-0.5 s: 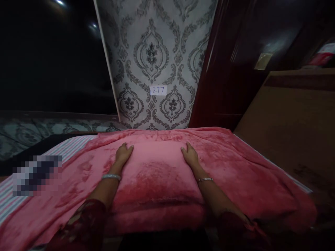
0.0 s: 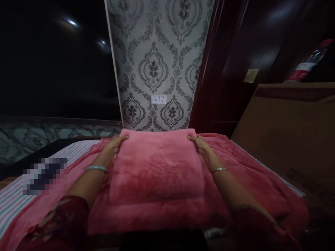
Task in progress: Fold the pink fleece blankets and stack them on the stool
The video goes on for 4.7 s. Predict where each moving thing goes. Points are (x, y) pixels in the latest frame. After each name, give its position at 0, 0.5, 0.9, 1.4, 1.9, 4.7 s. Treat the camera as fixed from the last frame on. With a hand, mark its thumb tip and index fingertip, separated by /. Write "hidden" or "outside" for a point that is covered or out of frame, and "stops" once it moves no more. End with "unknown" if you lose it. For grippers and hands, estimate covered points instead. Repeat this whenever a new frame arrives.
small pink fleece blanket: (157, 164) (158, 175) (158, 174) (159, 173) (159, 173) (160, 179)
left hand: (123, 134)/(123, 136) (115, 189)/(117, 183) (109, 205)/(117, 189) (115, 203)/(129, 188) (113, 198)/(121, 184) (125, 177)/(126, 171)
right hand: (186, 137)/(187, 136) (207, 195)/(201, 185) (205, 203)/(201, 187) (204, 202)/(200, 186) (203, 196)/(197, 184) (193, 161)/(198, 155)

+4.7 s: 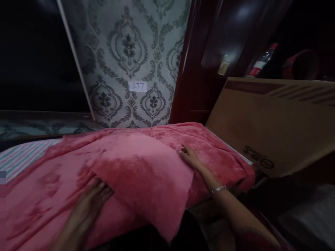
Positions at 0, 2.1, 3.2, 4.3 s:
small pink fleece blanket: (146, 174) (274, 196) outside outside
left hand: (102, 182)/(102, 174) (233, 145)/(210, 119) outside outside
right hand: (177, 151)/(180, 144) outside unknown

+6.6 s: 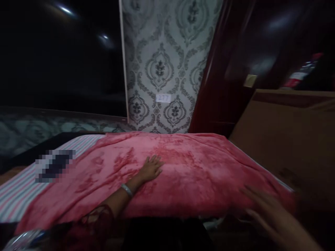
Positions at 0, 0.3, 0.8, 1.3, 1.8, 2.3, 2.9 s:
large pink fleece blanket: (165, 174) (165, 174) (156, 164) (159, 159) (160, 158) (160, 168) (173, 169)
left hand: (160, 171)/(164, 163) (159, 180)/(164, 171) (110, 146)/(112, 139) (113, 133)/(111, 133) (113, 136)/(111, 134) (100, 159)/(100, 159) (73, 212)/(86, 189)

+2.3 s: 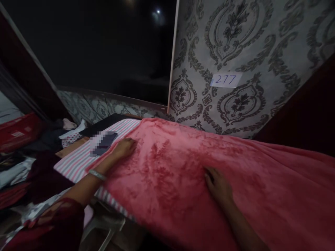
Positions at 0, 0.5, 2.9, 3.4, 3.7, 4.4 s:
large pink fleece blanket: (199, 178) (220, 191) (216, 203) (208, 186) (206, 184) (204, 189)
left hand: (134, 145)/(135, 144) (108, 191)/(120, 172) (113, 166)/(115, 167) (135, 133)/(132, 130) (130, 129)/(129, 129) (165, 145)/(167, 139)
right hand: (206, 172)/(202, 166) outside/(201, 233) outside/(201, 249) (220, 212)/(212, 204) (220, 212)/(213, 204) (220, 210)/(210, 202)

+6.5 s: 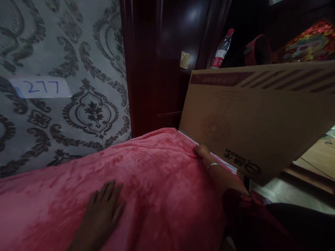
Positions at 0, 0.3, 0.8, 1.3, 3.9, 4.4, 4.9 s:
large pink fleece blanket: (123, 195) (125, 195) (126, 198) (125, 201) (39, 201) (86, 222) (88, 210)
left hand: (119, 204)/(120, 187) (116, 199)/(117, 191) (113, 193)/(114, 199) (109, 190)/(112, 192) unknown
right hand: (193, 149)/(196, 148) (195, 148)/(197, 147) (201, 142)/(201, 141) (206, 142)/(198, 138) (305, 51)/(299, 40) (201, 138)/(200, 134) (188, 140)/(187, 133)

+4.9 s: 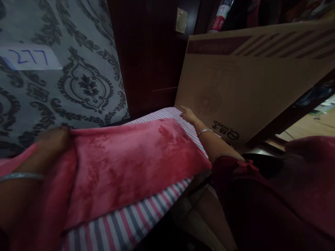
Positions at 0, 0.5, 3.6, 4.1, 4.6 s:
large pink fleece blanket: (99, 171) (99, 164) (93, 165) (82, 174) (58, 187)
right hand: (179, 114)/(179, 107) (193, 143)/(193, 145) (193, 148)/(197, 150) (191, 151)/(195, 151) (200, 147)/(203, 147)

